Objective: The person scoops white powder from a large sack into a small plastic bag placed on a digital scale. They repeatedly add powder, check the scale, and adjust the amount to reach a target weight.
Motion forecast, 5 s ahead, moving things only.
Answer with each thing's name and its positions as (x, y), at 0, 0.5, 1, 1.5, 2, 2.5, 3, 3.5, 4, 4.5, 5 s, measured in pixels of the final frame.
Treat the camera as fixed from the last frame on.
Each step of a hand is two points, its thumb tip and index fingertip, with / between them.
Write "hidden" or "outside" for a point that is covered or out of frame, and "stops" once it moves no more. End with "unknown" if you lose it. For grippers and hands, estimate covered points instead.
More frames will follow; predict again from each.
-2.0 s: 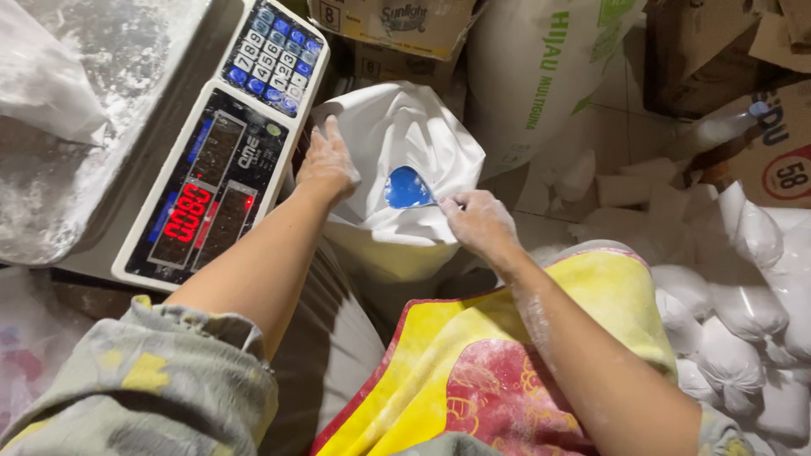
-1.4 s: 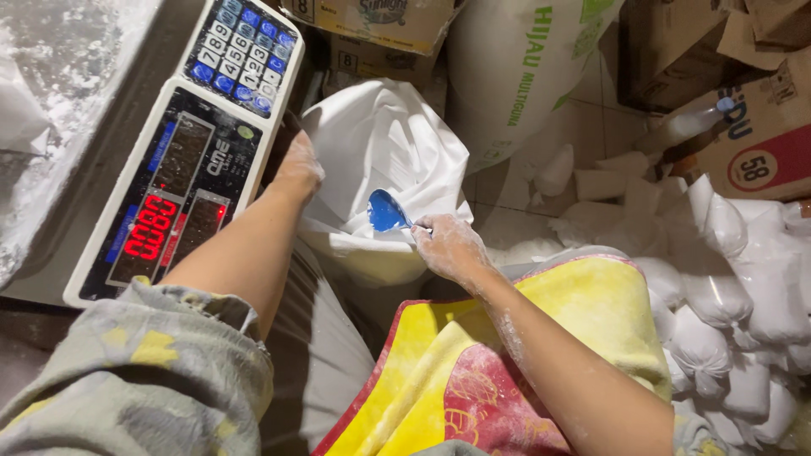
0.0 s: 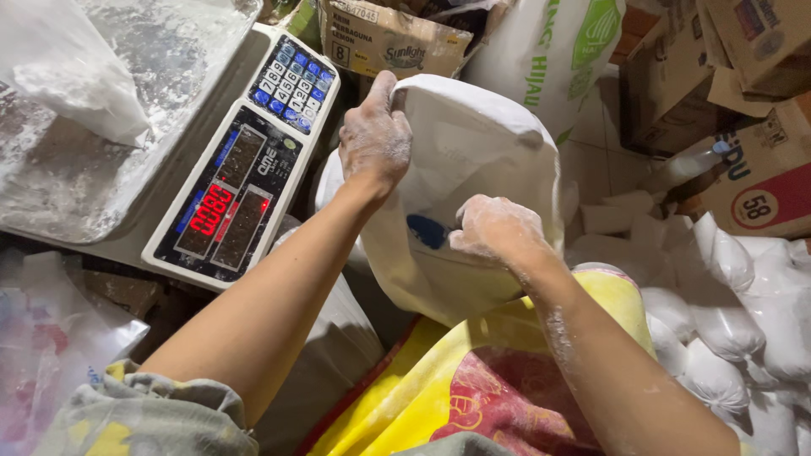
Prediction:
blue plastic scoop: (428, 232) (454, 151) (510, 96) (472, 123) (393, 148) (367, 171) (366, 171) (366, 171) (401, 167) (434, 159) (445, 168)
white tapioca powder sack: (456, 196) (457, 199) (503, 149) (490, 153) (478, 161) (469, 164) (446, 175) (437, 162) (477, 149) (448, 157) (424, 181)
left hand: (397, 113)/(396, 94) (371, 99)/(373, 82) (329, 22)/(343, 35) (361, 1)/(365, 16) (320, 38)/(339, 18) (290, 56)/(313, 10) (274, 60)/(298, 34) (259, 26)/(283, 23) (312, 17)/(323, 30) (335, 57)/(343, 58) (315, 118)/(317, 119)
right hand: (459, 237)/(466, 225) (479, 166)/(494, 170) (528, 110)/(537, 116) (498, 151)/(500, 147) (418, 173)/(425, 164) (384, 180)/(390, 174) (356, 176)/(353, 179) (374, 169)/(368, 175) (440, 166)/(429, 176) (480, 175)/(478, 185) (492, 184)/(490, 195)

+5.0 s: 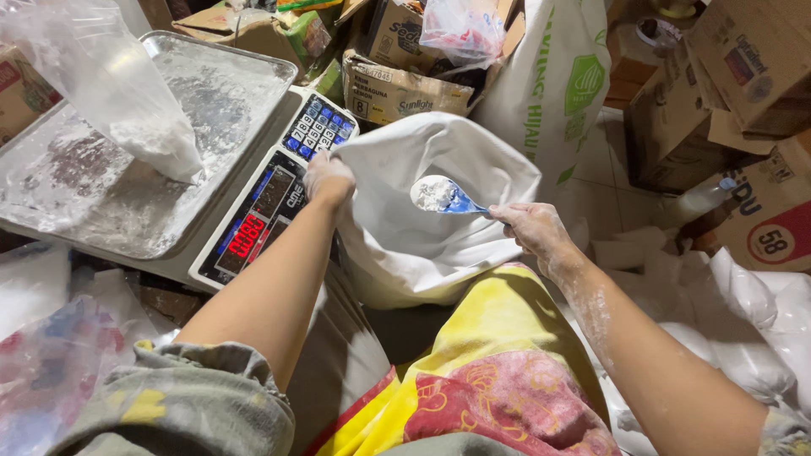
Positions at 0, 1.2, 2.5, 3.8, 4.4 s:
blue plastic scoop: (450, 198) (353, 88) outside outside outside
white tapioca powder sack: (431, 209) (404, 238) stops
small clear plastic bag of powder: (114, 91) (114, 91) (142, 99) (153, 100) (150, 92)
left hand: (333, 157)/(335, 158) (207, 72)/(207, 75) (28, 5)/outside (57, 35)/outside (66, 57)/(1, 28)
right hand: (494, 210)/(492, 221) (423, 98)/(421, 110) outside (174, 6)/outside outside

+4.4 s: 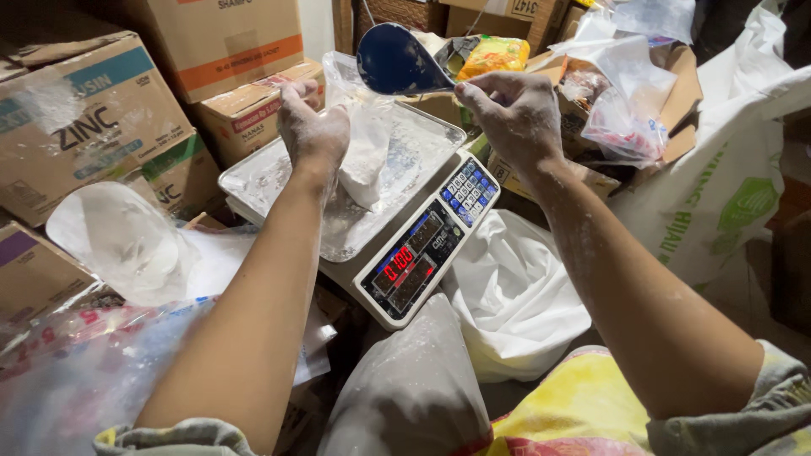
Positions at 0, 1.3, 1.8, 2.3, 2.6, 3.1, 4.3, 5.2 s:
blue plastic scoop: (403, 63) (560, 247) (557, 285) (540, 300) (540, 297) (544, 304) (556, 273) (533, 296)
white tapioca powder sack: (513, 298) (513, 298) (522, 294) (516, 302) (515, 303) (531, 311) (626, 290) (636, 301)
left hand: (336, 109)/(309, 87) (509, 228)/(501, 214) (504, 283)/(494, 240) (477, 274)/(473, 245) (472, 276)/(470, 262) (491, 270)/(491, 269) (567, 190)/(573, 178) (597, 192)/(600, 180)
right hand: (464, 90)/(464, 89) (603, 275)/(594, 282) (589, 314)/(574, 318) (568, 326)/(557, 332) (566, 323)/(556, 329) (566, 330)/(559, 336) (581, 297)/(585, 302) (534, 321)/(537, 325)

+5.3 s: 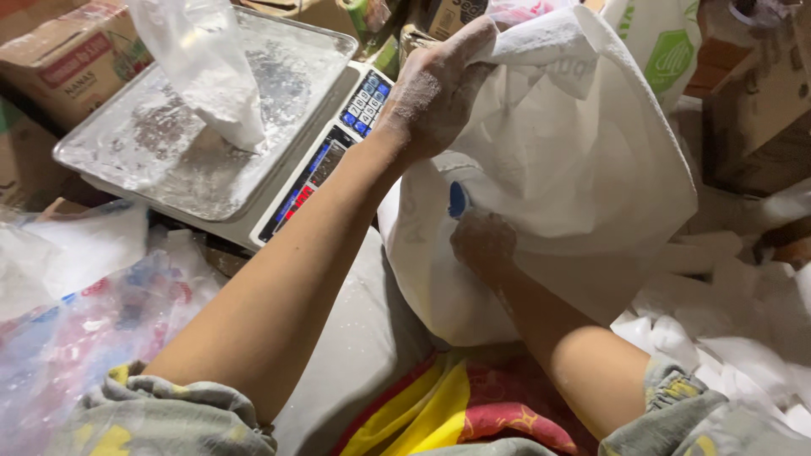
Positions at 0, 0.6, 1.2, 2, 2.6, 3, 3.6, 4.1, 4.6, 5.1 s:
blue plastic scoop: (459, 200) (441, 201) (424, 202) (429, 202) (433, 202) (453, 188) (466, 193) (490, 181) (481, 137) (418, 51)
white tapioca powder sack: (539, 180) (511, 176) (504, 171) (520, 185) (520, 182) (524, 181) (497, 183) (457, 223) (464, 227) (445, 228)
left hand: (491, 60)/(487, 47) (439, 53)/(438, 19) (412, 45)/(412, 15) (440, 51)/(438, 14) (440, 52)/(442, 35) (452, 62)/(462, 52) (424, 111)/(424, 99) (406, 174)/(391, 167) (434, 176)/(402, 148) (348, 62)/(341, 51)
right hand: (466, 227)/(471, 228) (425, 214)/(423, 220) (442, 207)/(442, 216) (429, 206)/(429, 214) (442, 201)/(441, 208) (481, 205)/(476, 212) (505, 213)/(501, 222) (531, 210)/(525, 218) (538, 155)/(533, 167) (499, 57)/(494, 75)

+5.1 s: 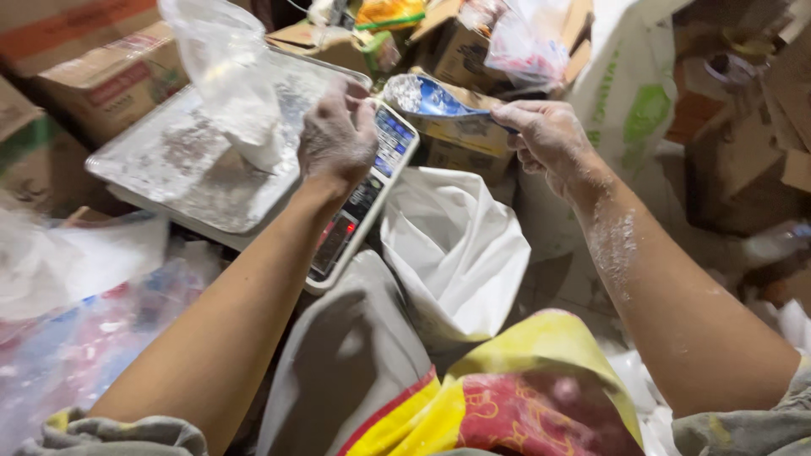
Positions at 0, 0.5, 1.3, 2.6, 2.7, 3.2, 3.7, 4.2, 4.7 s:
blue plastic scoop: (428, 99) outside (231, 2) (342, 71) (358, 97) (422, 194) (396, 243) (405, 244) (402, 222)
small clear plastic bag of powder: (231, 82) (243, 85) (256, 105) (246, 140) stops
left hand: (368, 105)/(362, 95) (184, 32)/(172, 1) (193, 48)/(177, 21) (233, 124)/(196, 95) (239, 146)/(207, 119) (232, 211)/(204, 184) (349, 241)/(310, 203) (397, 236)/(374, 212) (368, 202)/(331, 167)
right hand: (496, 107)/(492, 121) outside/(361, 8) (302, 27)/(295, 14) (409, 94)/(404, 106) (421, 119)/(417, 131) (465, 208)/(464, 218) (438, 249)/(445, 250) (432, 249)/(440, 258) (439, 235)/(445, 244)

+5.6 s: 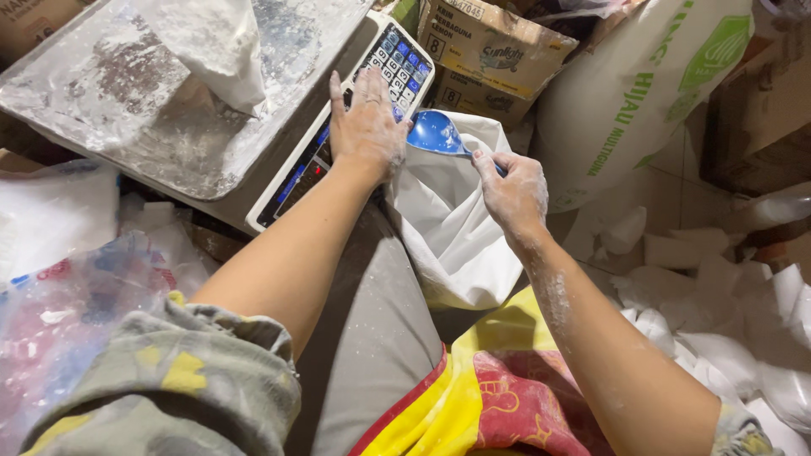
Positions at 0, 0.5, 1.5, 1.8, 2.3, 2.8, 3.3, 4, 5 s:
blue plastic scoop: (437, 134) (446, 134) (437, 145) (438, 145) (449, 131) (455, 116) (465, 107) (463, 101) (442, 31)
left hand: (407, 119)/(381, 75) (449, 138)/(423, 114) (393, 108)/(357, 75) (406, 133)/(384, 99) (423, 124)/(396, 82) (435, 70)/(408, 28) (459, 91)/(446, 68) (455, 93)/(439, 58) (473, 102)/(464, 49)
right hand: (475, 153)/(480, 174) (472, 154)/(475, 169) (476, 168)/(481, 194) (477, 169)/(478, 192) (487, 153)/(482, 169) (490, 135)/(486, 153) (492, 124)/(485, 141) (492, 120)/(485, 130) (508, 73)/(494, 91)

